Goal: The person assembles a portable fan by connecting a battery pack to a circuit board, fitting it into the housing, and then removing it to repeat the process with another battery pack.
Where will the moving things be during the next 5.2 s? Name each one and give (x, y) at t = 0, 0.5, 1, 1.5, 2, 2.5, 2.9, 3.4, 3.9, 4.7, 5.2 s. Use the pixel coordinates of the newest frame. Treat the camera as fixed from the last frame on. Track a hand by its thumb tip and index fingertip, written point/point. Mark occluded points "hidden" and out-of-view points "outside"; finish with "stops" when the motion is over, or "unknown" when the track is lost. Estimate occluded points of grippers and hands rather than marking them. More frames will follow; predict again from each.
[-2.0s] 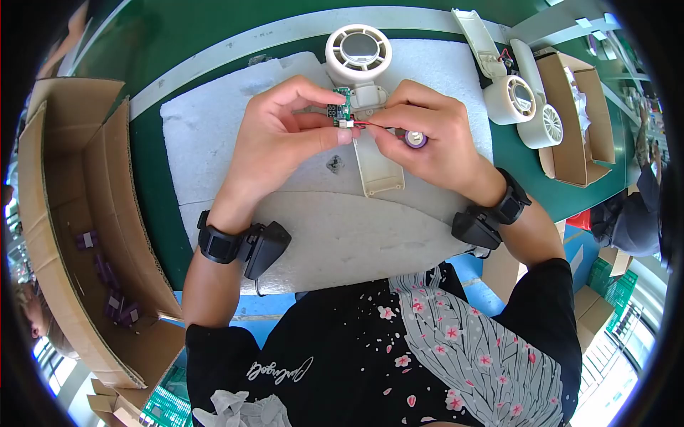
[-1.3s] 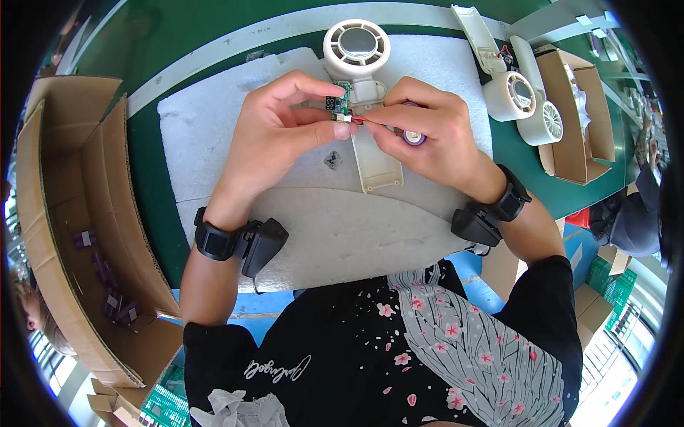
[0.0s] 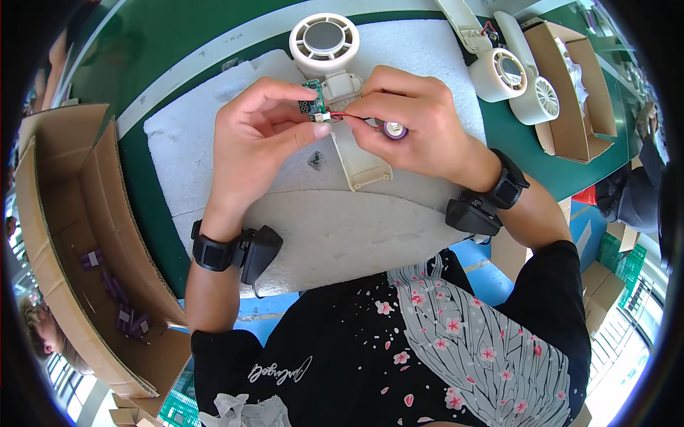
small green circuit board: (314, 100) (318, 100) (320, 98) (336, 101) (339, 92) (342, 93) (344, 94) (339, 93) (346, 103) stops
purple battery pack: (394, 128) (394, 132) (391, 125) (383, 117) (387, 110) (383, 108) (381, 107) (388, 103) (398, 106) (390, 110) (390, 109)
left hand: (322, 128)/(316, 95) (323, 128)/(319, 91) (322, 125)/(322, 84) (328, 123)/(331, 79) (323, 116)/(327, 83) (323, 116)/(327, 86) (316, 115)/(327, 89) (335, 118)/(329, 81) (337, 124)/(338, 86) (336, 122)/(334, 83) (328, 124)/(336, 85)
right hand: (355, 123)/(348, 115) (359, 123)/(352, 117) (352, 125)/(350, 120) (347, 118)/(334, 78) (353, 111)/(339, 76) (346, 111)/(331, 74) (342, 108)/(332, 75) (348, 99)/(347, 76) (359, 105)/(353, 86) (349, 109)/(345, 88) (351, 109)/(350, 92)

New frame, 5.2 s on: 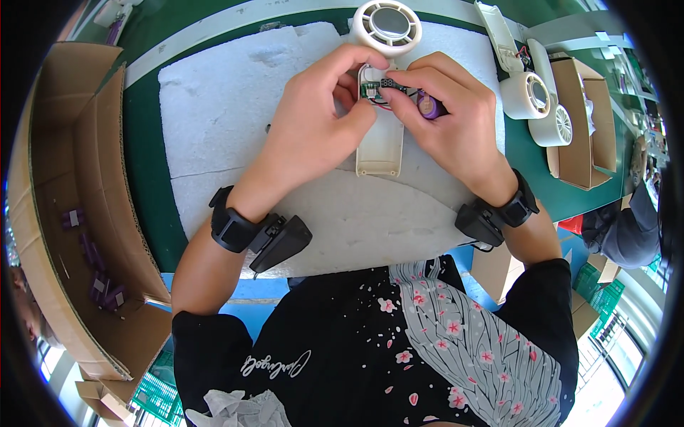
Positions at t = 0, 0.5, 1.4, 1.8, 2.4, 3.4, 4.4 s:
white portable fan housing: (382, 89) (384, 89) (372, 87) (367, 80) stops
small green circuit board: (382, 89) (383, 88) (376, 90) (365, 83) stops
purple battery pack: (430, 105) (431, 106) (431, 117) (417, 90) (414, 89) (427, 83) (431, 137)
white adhesive backing paper: hidden hidden hidden (424, 83) (423, 84) (486, 19) hidden
left hand: (363, 107)/(380, 70) (368, 106)/(380, 67) (354, 94)/(374, 79) (348, 99)/(368, 69) (350, 98)/(370, 69) (353, 95)/(373, 68) (360, 96)/(371, 62)
right hand: (390, 97)/(394, 80) (392, 94)/(394, 73) (415, 136)/(399, 87) (437, 100)/(439, 88) (437, 102)/(442, 98) (505, 49)/(500, 42) (440, 147)/(388, 90)

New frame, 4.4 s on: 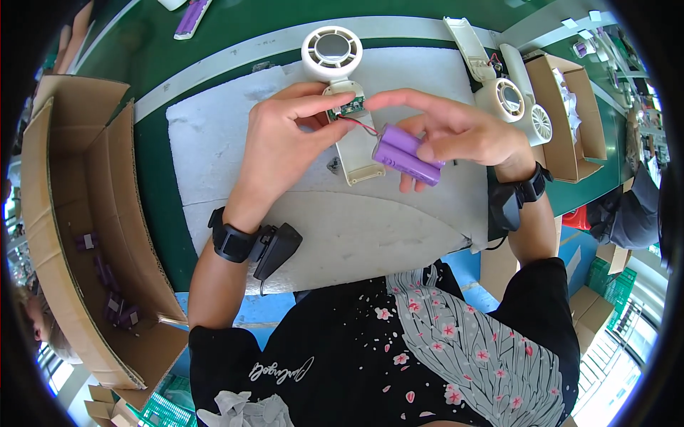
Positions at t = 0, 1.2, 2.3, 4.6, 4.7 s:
white portable fan housing: (347, 105) (352, 106) (354, 104) outside outside
purple battery pack: (408, 155) (363, 153) (347, 146) outside outside
left hand: (344, 124)/(351, 92) (342, 119)/(353, 93) (350, 138)/(359, 95) (95, 225)/(93, 225) (93, 228)/(92, 226)
right hand: (416, 163)/(368, 116) (386, 192)/(360, 128) (374, 174)/(364, 135) (379, 97)/(373, 77) (378, 97)/(371, 78)

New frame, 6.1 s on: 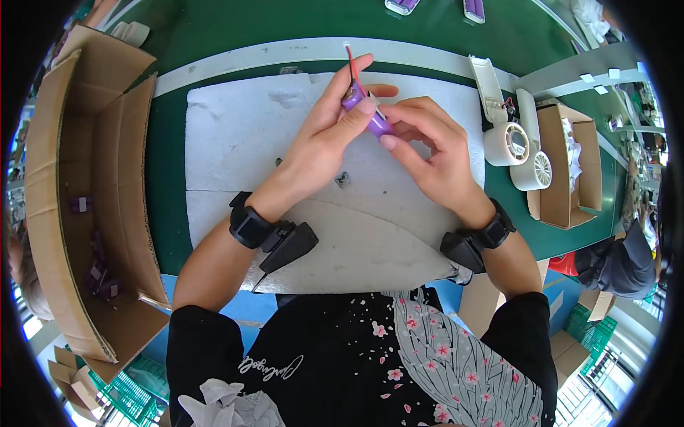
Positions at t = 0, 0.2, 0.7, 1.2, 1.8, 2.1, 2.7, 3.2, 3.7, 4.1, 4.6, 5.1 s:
purple battery pack: (369, 113) (369, 142) (375, 134) (383, 140) (378, 155) (376, 152) (374, 140) (336, 106) (344, 117) (351, 127) (311, 83) (300, 54)
white adhesive backing paper: (377, 108) (380, 134) hidden hidden hidden hidden (380, 157) (483, 70) (488, 91) (491, 107) (493, 128) (493, 128)
white portable fan housing: (496, 113) (496, 113) (496, 113) (496, 113) (496, 113) (496, 113) (496, 113) (496, 113) (506, 119) (505, 119) (399, 97) (385, 124)
small green circuit board: hidden hidden hidden hidden hidden hidden hidden hidden hidden hidden (371, 100) (356, 139)
left hand: (369, 92)/(374, 62) (379, 104)/(389, 82) (396, 132)/(400, 116) (404, 144)/(404, 125) (394, 127)/(403, 129) (388, 119)/(401, 125) (397, 129)/(395, 122) (304, 58)/(336, 67) unknown
right hand: (387, 144)/(383, 107) (382, 153)/(380, 137) (384, 159)/(385, 158) (389, 161)/(385, 166) (385, 160)/(383, 166) (382, 155)/(378, 160) (394, 160)/(389, 159) (484, 82)/(501, 61) (471, 98)/(474, 62) (478, 97)/(472, 65) (422, 144)/(421, 146) (410, 179)/(404, 178)

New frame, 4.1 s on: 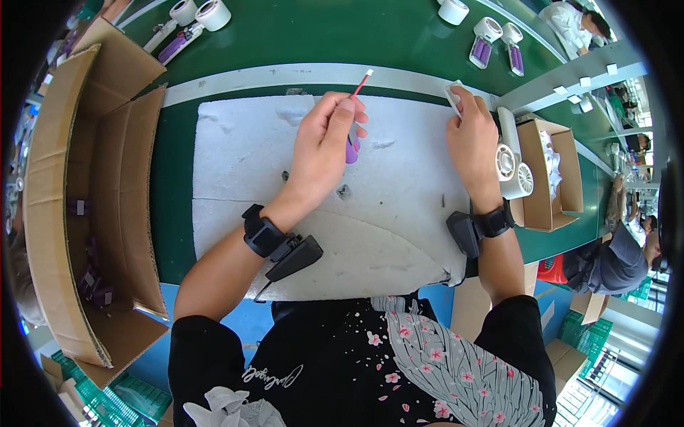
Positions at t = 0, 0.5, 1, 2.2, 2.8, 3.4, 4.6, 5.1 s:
purple battery pack: (352, 144) (318, 104) (312, 77) (382, 146) (379, 145) (394, 143) (405, 172) (408, 166)
white adhesive backing paper: (473, 125) (475, 144) stops
white portable fan housing: (486, 136) (393, 118) (380, 143) (386, 147) (386, 147) (386, 147) (390, 144) (392, 144)
small green circuit board: hidden (371, 120) (359, 153) (359, 153) (359, 153) (359, 153) (366, 158) (372, 149)
left hand: (348, 96)/(362, 110) (305, 80)/(316, 80) (293, 74)/(301, 62) (367, 120)/(375, 106) (363, 118)/(374, 105) (370, 121)/(380, 110) (372, 171)/(371, 155) (373, 171)/(378, 143)
right hand: (462, 117)/(456, 89) (413, 161)/(412, 161) (402, 193)/(398, 190) (393, 171)/(390, 124) (391, 167)/(387, 126) (392, 161)/(401, 112) (386, 162)/(390, 152) (386, 165)/(389, 153)

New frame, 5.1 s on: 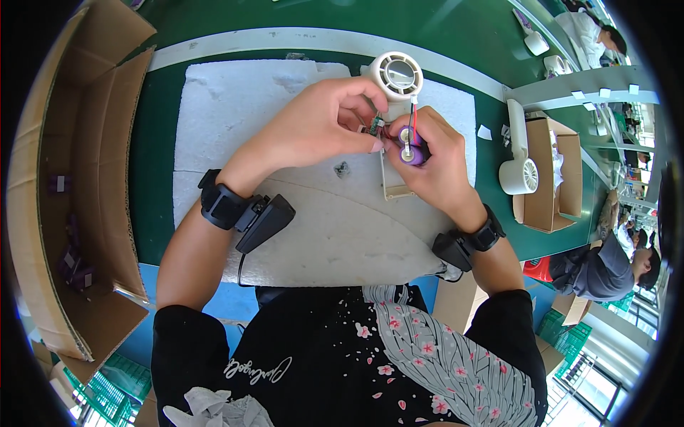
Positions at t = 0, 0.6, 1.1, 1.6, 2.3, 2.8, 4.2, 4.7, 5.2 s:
purple battery pack: (413, 147) (404, 149) (399, 156) (410, 144) (419, 143) (415, 147) (424, 134) (420, 12) (410, 9)
white portable fan housing: (397, 122) (393, 122) (383, 125) (388, 126) stops
small green circuit board: (375, 126) (365, 135) (364, 121) (373, 130) (387, 130) stops
left hand: (374, 149)/(382, 120) (358, 136)/(377, 128) (362, 143)/(370, 123) (376, 145)/(374, 115) (376, 150)/(381, 121) (375, 148)/(374, 124) (380, 134)/(397, 124) (378, 141)/(402, 126) (382, 143)/(404, 128)
right hand: (388, 144)/(394, 131) (386, 149)/(393, 137) (380, 155)/(381, 142) (385, 133)/(384, 108) (398, 138)/(395, 122) (395, 137)/(392, 123) (398, 134)/(408, 122) (397, 14)/outside (386, 20)/(399, 15)

